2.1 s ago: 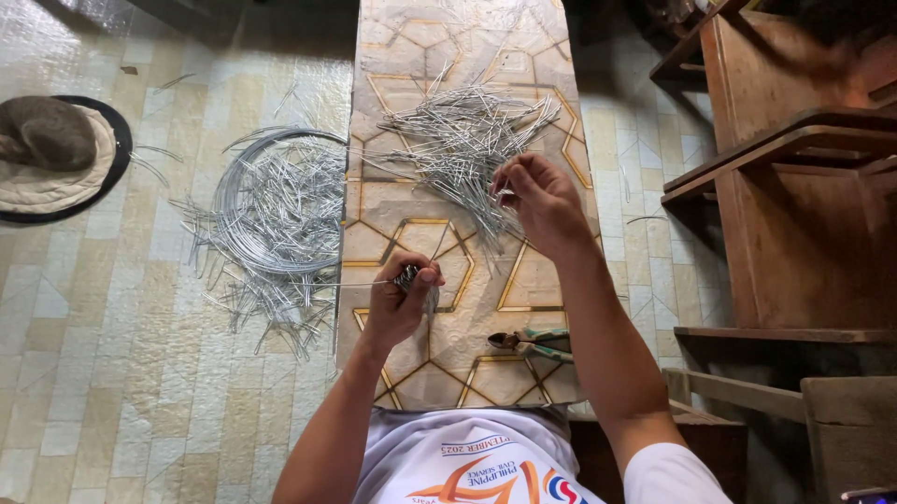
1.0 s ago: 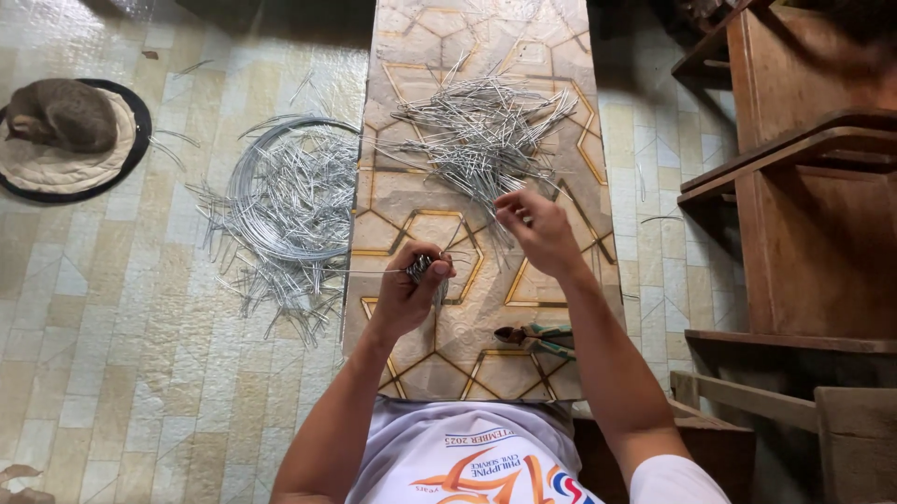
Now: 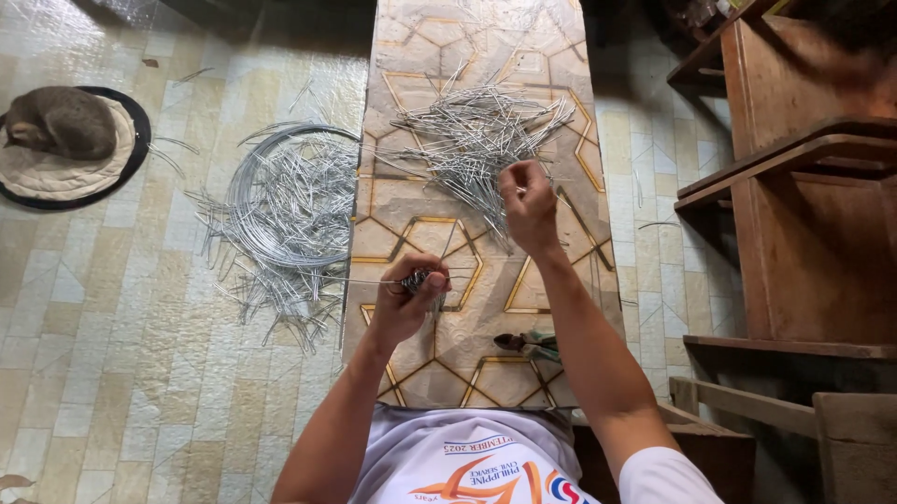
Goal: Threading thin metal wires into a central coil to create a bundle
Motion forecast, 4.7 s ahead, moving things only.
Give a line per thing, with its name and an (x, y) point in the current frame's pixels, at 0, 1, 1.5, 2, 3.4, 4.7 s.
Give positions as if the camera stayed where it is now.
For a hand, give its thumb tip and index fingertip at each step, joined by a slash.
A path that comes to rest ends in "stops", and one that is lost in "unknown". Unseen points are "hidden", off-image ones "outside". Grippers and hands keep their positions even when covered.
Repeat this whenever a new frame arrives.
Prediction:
bundle of bent metal wires: (419, 283) (418, 285) (424, 284) (435, 284) (450, 274) (452, 271)
short metal wire: (520, 190) (458, 243) (446, 270) hidden hidden hidden
left hand: (441, 274)/(445, 268) (442, 276)/(445, 268) (453, 288)/(444, 267) (465, 292)/(461, 279) (479, 289)/(474, 269) (476, 274)/(479, 266)
right hand: (500, 173)/(501, 177) (464, 237)/(459, 227) (447, 264)/(446, 258) (453, 260)/(450, 262) (504, 246)/(502, 245) (511, 237)/(506, 228)

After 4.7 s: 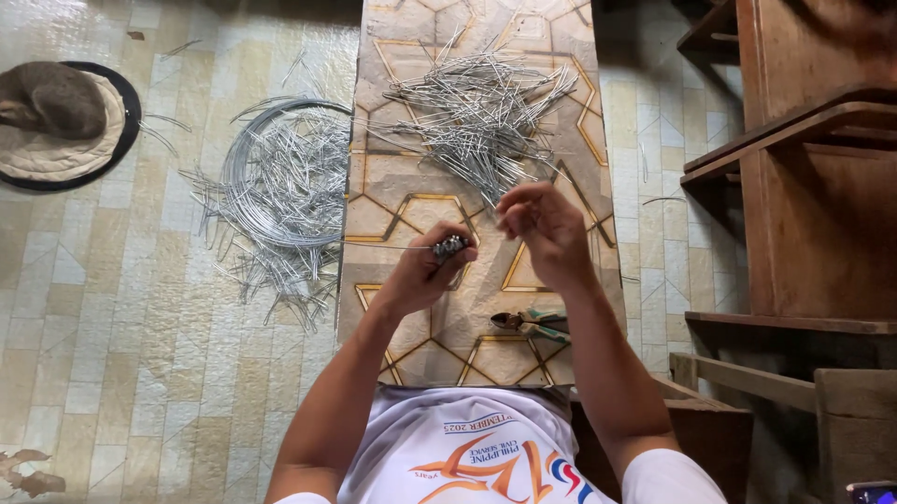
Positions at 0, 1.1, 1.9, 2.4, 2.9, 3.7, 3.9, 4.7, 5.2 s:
bundle of bent metal wires: (447, 248) (430, 245) (429, 246) (429, 247) (424, 250) (423, 245) (422, 244) (420, 246) (433, 249)
short metal wire: hidden (492, 170) (483, 211) (461, 253) (446, 218) hidden hidden hidden hidden
short metal wire: hidden hidden hidden hidden hidden (532, 191) (524, 213) (475, 244) (458, 238)
left hand: (473, 251)/(475, 242) (453, 244)/(454, 237) (451, 244)/(452, 236) (455, 246)/(455, 235) (446, 251)/(455, 240) (444, 244)/(451, 236) (444, 243)/(451, 235) (444, 242)/(454, 229) (459, 251)/(466, 235)
right hand: (508, 211)/(503, 202) (486, 168)/(491, 162) (492, 211)/(494, 207) (467, 269)/(471, 262) (484, 200)/(492, 193) (525, 196)/(519, 200) (522, 215)/(518, 215) (501, 244)/(495, 249) (467, 236)/(458, 222)

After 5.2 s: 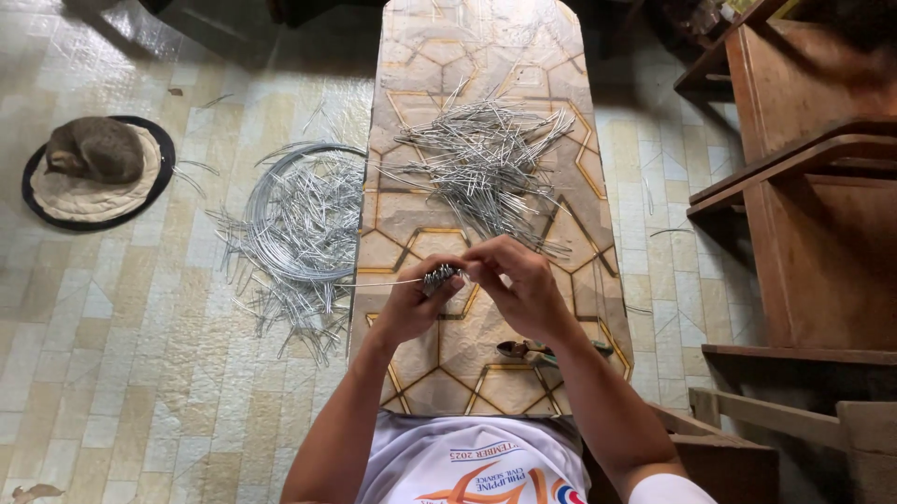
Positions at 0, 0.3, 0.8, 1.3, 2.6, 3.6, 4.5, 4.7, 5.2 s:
bundle of bent metal wires: (439, 277) (433, 274) (448, 283) (443, 282) (461, 275) (452, 266) (441, 266) stops
short metal wire: hidden hidden hidden hidden hidden hidden (527, 224) (544, 229) (533, 250)
left hand: (463, 279)/(469, 264) (460, 274)/(466, 261) (451, 267)/(468, 263) (438, 247)/(469, 252) (479, 294)/(482, 265) (466, 281)/(471, 262) (456, 275)/(461, 261) stops
right hand: (469, 264)/(461, 251) (478, 276)/(457, 280) (471, 257)/(463, 258) (483, 249)/(474, 250) (494, 253)/(489, 252) (516, 226)/(511, 217) (523, 227)/(522, 227) (546, 230)/(547, 227) (539, 248)/(541, 244)

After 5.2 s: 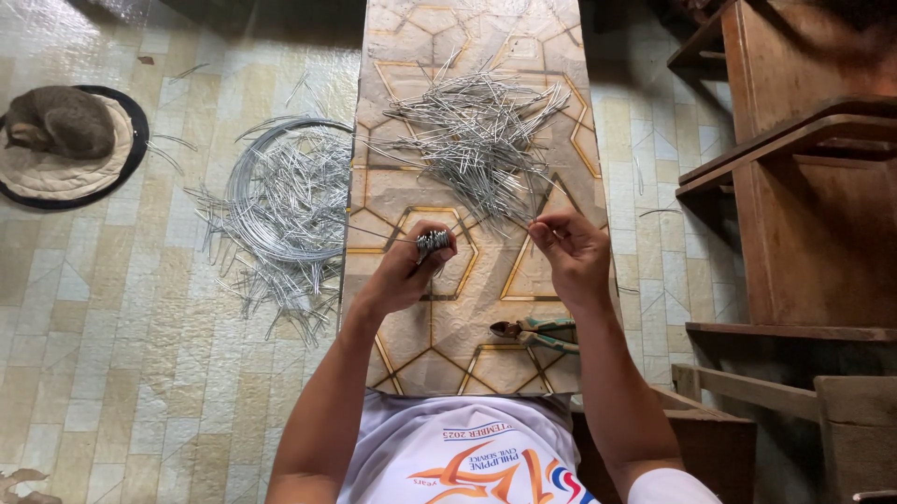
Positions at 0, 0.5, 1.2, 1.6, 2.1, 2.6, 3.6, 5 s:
bundle of bent metal wires: (433, 244) (429, 242) (426, 247) (420, 242) (418, 240) stops
short metal wire: (530, 228) (474, 249) (442, 235) (442, 221) (450, 203) (444, 204) hidden hidden
left hand: (450, 251)/(455, 238) (448, 250)/(454, 239) (443, 251)/(448, 231) (435, 251)/(440, 227) (434, 247)/(440, 234) (432, 250)/(436, 236) (436, 244)/(441, 238) (430, 247)/(433, 229)
right hand: (536, 226)/(538, 222) (485, 259)/(488, 256) (444, 246)/(444, 232) (439, 254)/(433, 231) (481, 216)/(486, 202) (444, 181)/(456, 180) (508, 154)/(488, 141) (478, 174)/(478, 162)

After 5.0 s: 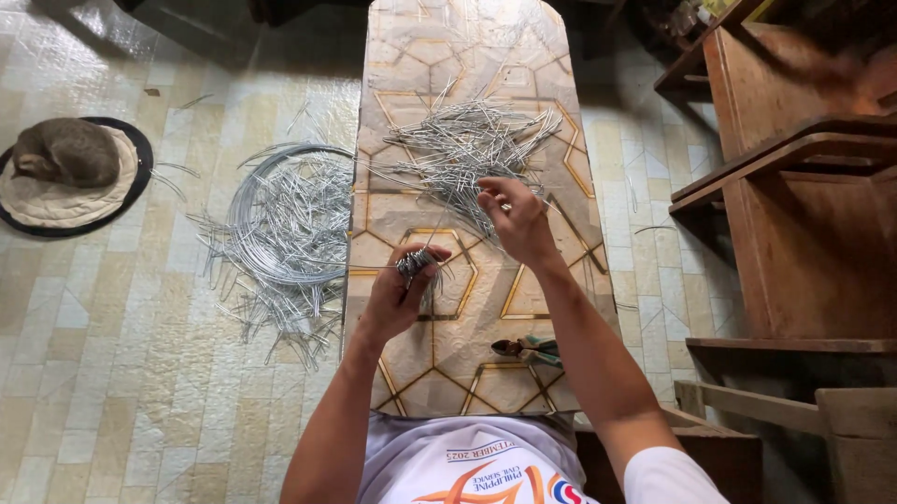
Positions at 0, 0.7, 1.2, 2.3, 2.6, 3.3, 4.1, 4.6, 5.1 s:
short metal wire: hidden hidden (468, 210) (443, 247) hidden hidden hidden hidden hidden
short metal wire: hidden hidden hidden hidden hidden hidden (529, 226) (532, 230) (491, 216)
right hand: (478, 197)/(478, 185) (469, 231)/(474, 228) (479, 199)/(476, 205) (458, 246)/(452, 233) (489, 234)/(482, 223) (469, 224)/(480, 214) (538, 236)/(540, 235) (542, 222)/(542, 216) (491, 213)/(496, 206)

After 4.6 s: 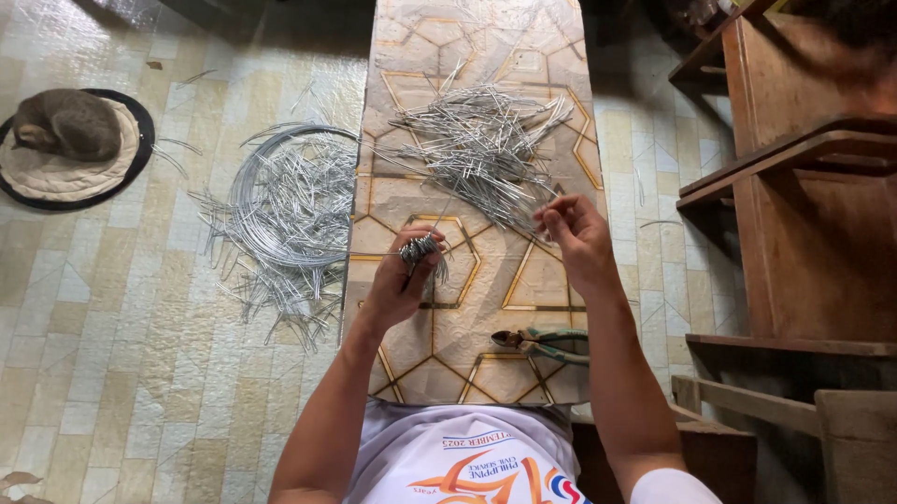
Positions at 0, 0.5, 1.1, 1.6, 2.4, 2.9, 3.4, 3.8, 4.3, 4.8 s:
bundle of bent metal wires: (421, 252) (420, 252) (424, 252) (424, 251) (425, 257) (432, 252) (442, 246) (437, 255) (431, 265) (431, 267)
short metal wire: (538, 220) (497, 203) (461, 240) (442, 235) hidden hidden hidden hidden hidden hidden
left hand: (436, 253)/(437, 240) (434, 255)/(436, 241) (438, 257)/(440, 241) (437, 255)/(436, 234) (443, 270)/(438, 241) (438, 265)/(441, 245) (454, 256)/(454, 237) (445, 268)/(448, 247) (459, 284)/(453, 240) (453, 281)/(448, 268)
right hand: (549, 212)/(549, 206) (498, 201)/(502, 193) (466, 248)/(469, 223) (438, 249)/(435, 235) (433, 262)/(438, 246) (443, 252)/(438, 234) (453, 247)/(450, 227) (448, 251)/(447, 233) (433, 266)/(430, 246) (438, 269)/(438, 243)

